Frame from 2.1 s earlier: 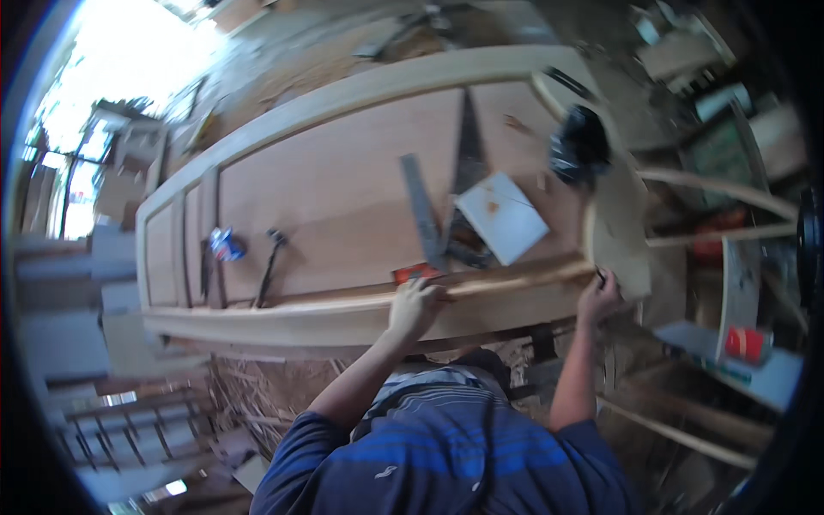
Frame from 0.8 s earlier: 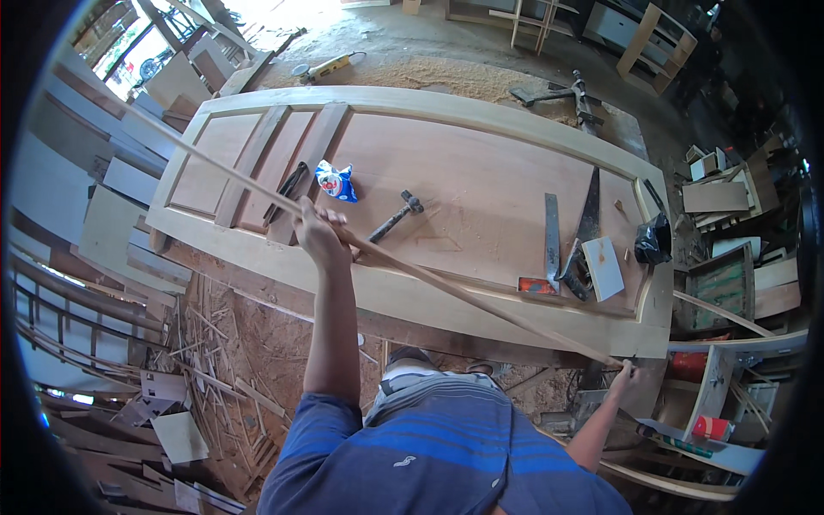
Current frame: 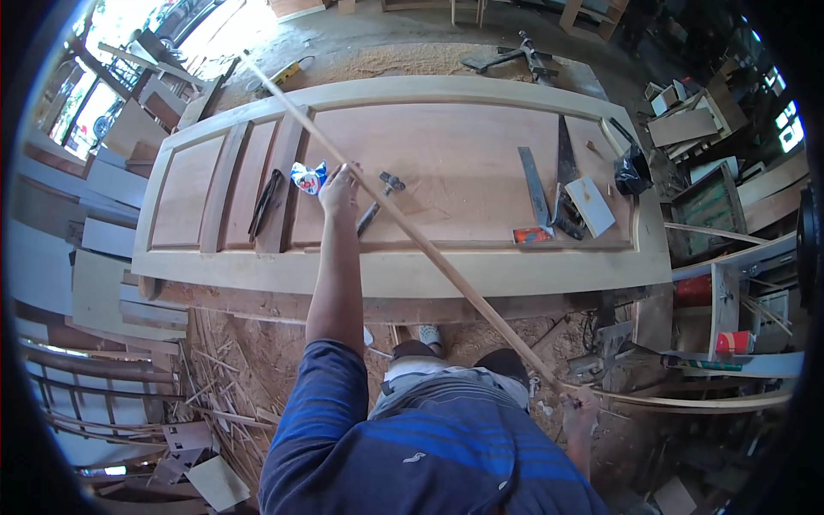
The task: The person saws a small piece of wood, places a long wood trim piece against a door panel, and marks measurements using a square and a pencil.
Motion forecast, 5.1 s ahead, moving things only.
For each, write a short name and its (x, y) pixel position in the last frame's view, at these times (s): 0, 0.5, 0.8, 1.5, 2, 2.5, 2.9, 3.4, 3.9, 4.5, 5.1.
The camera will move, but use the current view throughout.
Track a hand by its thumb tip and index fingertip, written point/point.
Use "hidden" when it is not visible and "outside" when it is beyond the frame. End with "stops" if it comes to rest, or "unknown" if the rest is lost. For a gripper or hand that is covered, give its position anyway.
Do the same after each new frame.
long thin wood trim strip: (345, 165) (373, 226) (354, 268) (306, 228) (378, 155) (441, 133) (454, 108) (451, 100) stops
dark pencil: (574, 400) (510, 406) (443, 405) (318, 296) (365, 190) (477, 135) (510, 114) (511, 104) stops
left hand: (340, 165)/(343, 163) (432, 286)/(432, 280) (423, 384)/(427, 379) (338, 453)/(331, 459) (255, 358)/(246, 355) (281, 182)/(271, 168) (338, 117)/(330, 105) (348, 107)/(343, 100) stops
right hand: (558, 397)/(571, 408) (501, 402)/(497, 402) (434, 411)/(441, 409) (301, 299)/(304, 310) (349, 192)/(348, 204) (456, 133)/(455, 142) (494, 111)/(491, 118) (501, 102)/(501, 113) stops

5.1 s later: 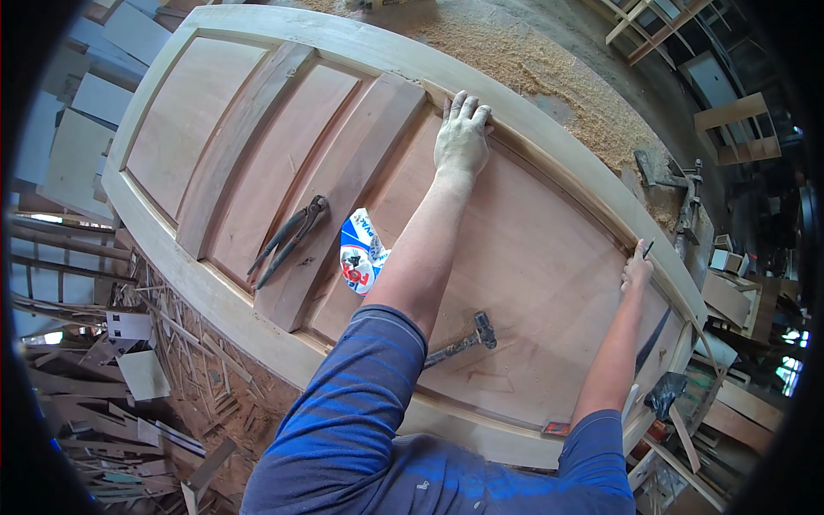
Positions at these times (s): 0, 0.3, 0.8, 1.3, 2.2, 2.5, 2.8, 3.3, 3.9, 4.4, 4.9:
long thin wood trim strip: (608, 218) (612, 221) (611, 213) (607, 217) (607, 218) (606, 215) (608, 217) (610, 219) (614, 222) (631, 239) (639, 254)
dark pencil: (648, 250) (648, 252) (632, 250) (629, 250) (627, 251) (628, 251) (633, 252) (639, 255) (636, 256) (614, 239) (601, 223)
left hand: (489, 127)/(488, 110) (485, 124)/(485, 109) (478, 123)/(479, 108) (477, 123)/(479, 106) (491, 127)/(494, 115) (494, 126)/(496, 117) (498, 128)/(500, 118) (501, 134)/(503, 120) (507, 137)/(507, 124) (589, 179)/(595, 172) (656, 277)/(662, 273)
right hand: (642, 238)/(634, 249) (640, 240)/(642, 250) (630, 243)/(639, 234) (627, 246)/(638, 234) (627, 248)/(637, 234) (628, 249)/(638, 234) (631, 250)/(642, 235) (638, 251)/(646, 238) (635, 254)/(644, 239) (622, 239)/(630, 229) (613, 225)/(609, 221)

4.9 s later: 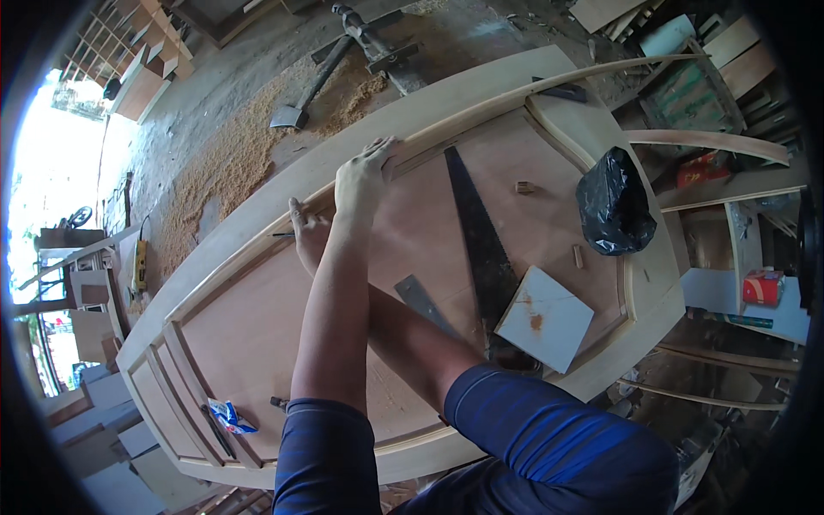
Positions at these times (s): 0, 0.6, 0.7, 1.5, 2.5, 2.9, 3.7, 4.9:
long thin wood trim strip: (345, 184) (344, 183) (357, 176) (372, 164) stops
dark pencil: (283, 234) (525, 102) (560, 89) (571, 145) (530, 100) (531, 99) (530, 99) (518, 102)
flat dark slotted plane blade: (560, 90) (560, 90) (560, 90) (577, 129) (546, 215) stops
left hand: (394, 159)/(398, 144) (371, 163)/(374, 151) (381, 161)/(384, 148) (373, 165)/(375, 151) unknown
right hand: (288, 222)/(300, 210) (527, 129)/(528, 127) (559, 98)/(564, 91) (580, 157)/(586, 154) (525, 98)/(518, 85) (527, 99)/(519, 84) (529, 97)/(519, 83) (515, 103)/(505, 89)

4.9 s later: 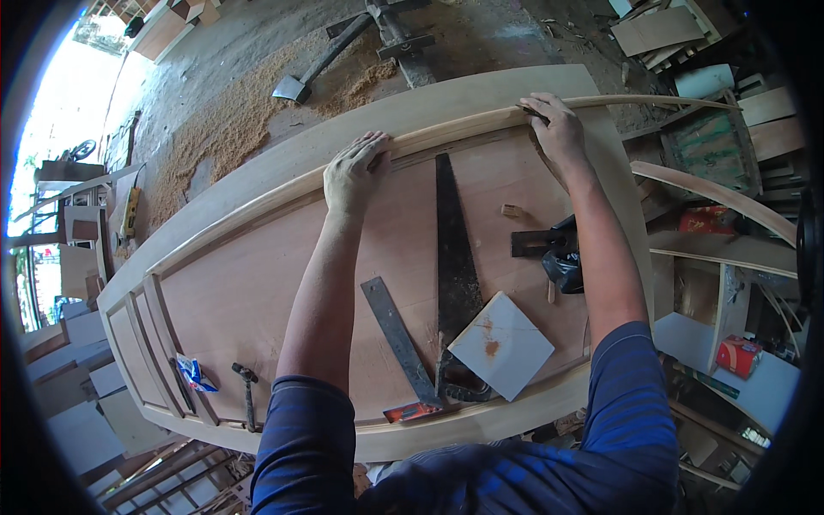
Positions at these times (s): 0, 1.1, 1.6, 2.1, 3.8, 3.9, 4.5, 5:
long thin wood trim strip: (373, 152) (277, 180) (272, 176) (275, 174) (284, 185) (279, 177) (338, 166) (351, 161)
dark pencil: (536, 115) (473, 101) (510, 93) (515, 92) (502, 105) (498, 107) (445, 123) (421, 134)
left hand: (385, 154)/(384, 136) (176, 244)/(161, 265) (169, 246)/(161, 265) (168, 244)/(162, 262) (166, 245)/(160, 266) (168, 243)/(163, 264) (303, 194)/(292, 172) (335, 169)/(337, 154)
right hand: (532, 115)/(525, 98) (466, 107)/(462, 96) (503, 100)/(498, 87) (505, 97)/(505, 88) (496, 108)/(492, 95) (492, 110)/(489, 99) (440, 123)/(438, 115) (428, 127)/(424, 113)

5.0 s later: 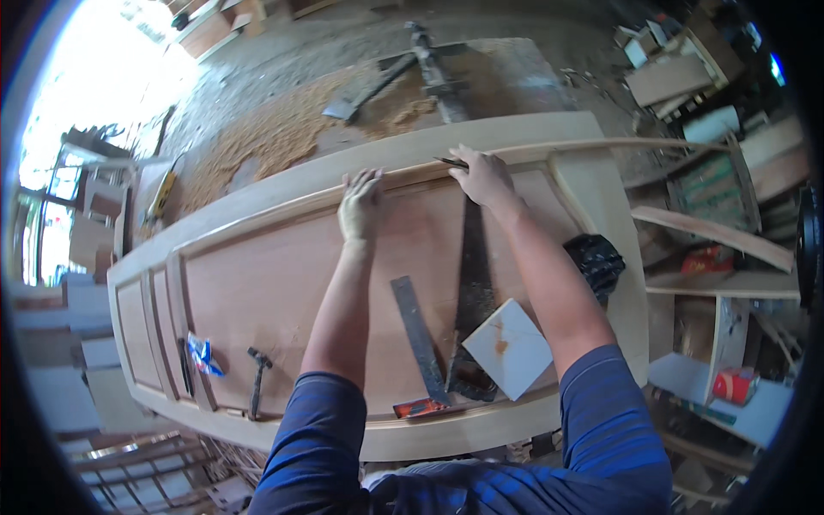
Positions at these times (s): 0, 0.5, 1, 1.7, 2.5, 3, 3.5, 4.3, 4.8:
long thin wood trim strip: (393, 179) (405, 177) (410, 175) (433, 171) (446, 168) (448, 168) (447, 166) (435, 167) (435, 166)
dark pencil: (455, 164) (563, 157) (555, 155) (562, 153) (586, 168) (574, 165) (574, 172) (576, 174) (595, 174)
left hand: (377, 184)/(381, 171) (368, 187)/(368, 178) (364, 189)/(363, 178) (523, 154)/(526, 143) stops
right hand: (461, 158)/(458, 146) (564, 151)/(559, 138) (560, 148)/(555, 137) (561, 147)/(560, 133) (574, 163)/(571, 153) (564, 163)/(560, 157) (561, 164)/(558, 156) (565, 163)/(559, 156) (581, 158)/(576, 149)

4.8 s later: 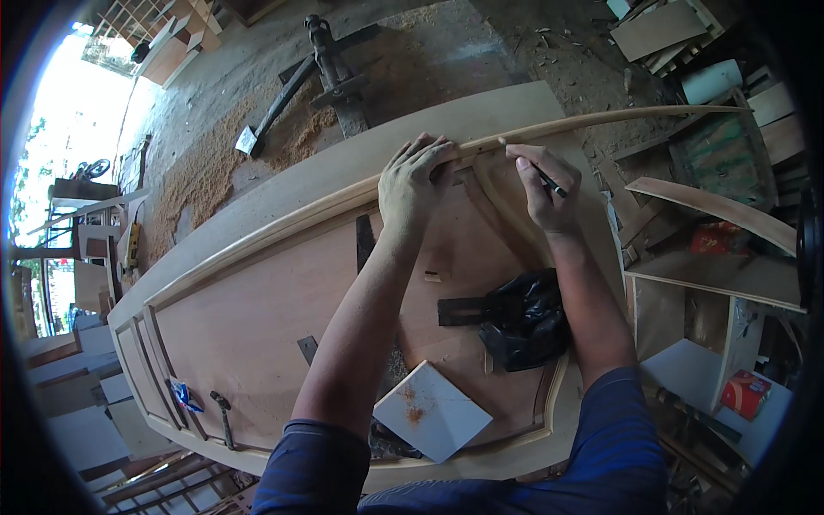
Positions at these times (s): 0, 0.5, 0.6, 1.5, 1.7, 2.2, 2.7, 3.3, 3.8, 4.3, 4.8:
long thin wood trim strip: (322, 206) (334, 201) (330, 207) (266, 437) (261, 454) (266, 455) (282, 452) (287, 457) (287, 457) (284, 456) (280, 454)
dark pencil: (546, 180) (506, 128) (498, 131) (304, 412) (288, 437) (279, 450) (303, 448) (394, 392) (369, 409) (330, 429) (270, 452)
try square with orange handle: (310, 351) (310, 351) (310, 351) (310, 351) (310, 351) (310, 351) (310, 351) (310, 351) (347, 405) (327, 423) (266, 444)
left hand: (449, 162)/(449, 145) (439, 162)/(447, 146) (428, 171)/(438, 154) (262, 441)/(259, 434) (256, 458)/(253, 451) (249, 453)/(247, 449) (254, 449)/(249, 446) (277, 460)/(274, 457) (282, 459)/(278, 455) stops
right hand: (522, 158)/(513, 146) (494, 148)/(493, 131) (488, 153)/(486, 137) (320, 427)/(304, 424) (304, 450)/(290, 446) (285, 462)/(283, 458) (303, 463)/(298, 456) (415, 420)/(407, 407) (382, 430)/(364, 421) (348, 447)/(328, 436) (291, 470)/(273, 461)

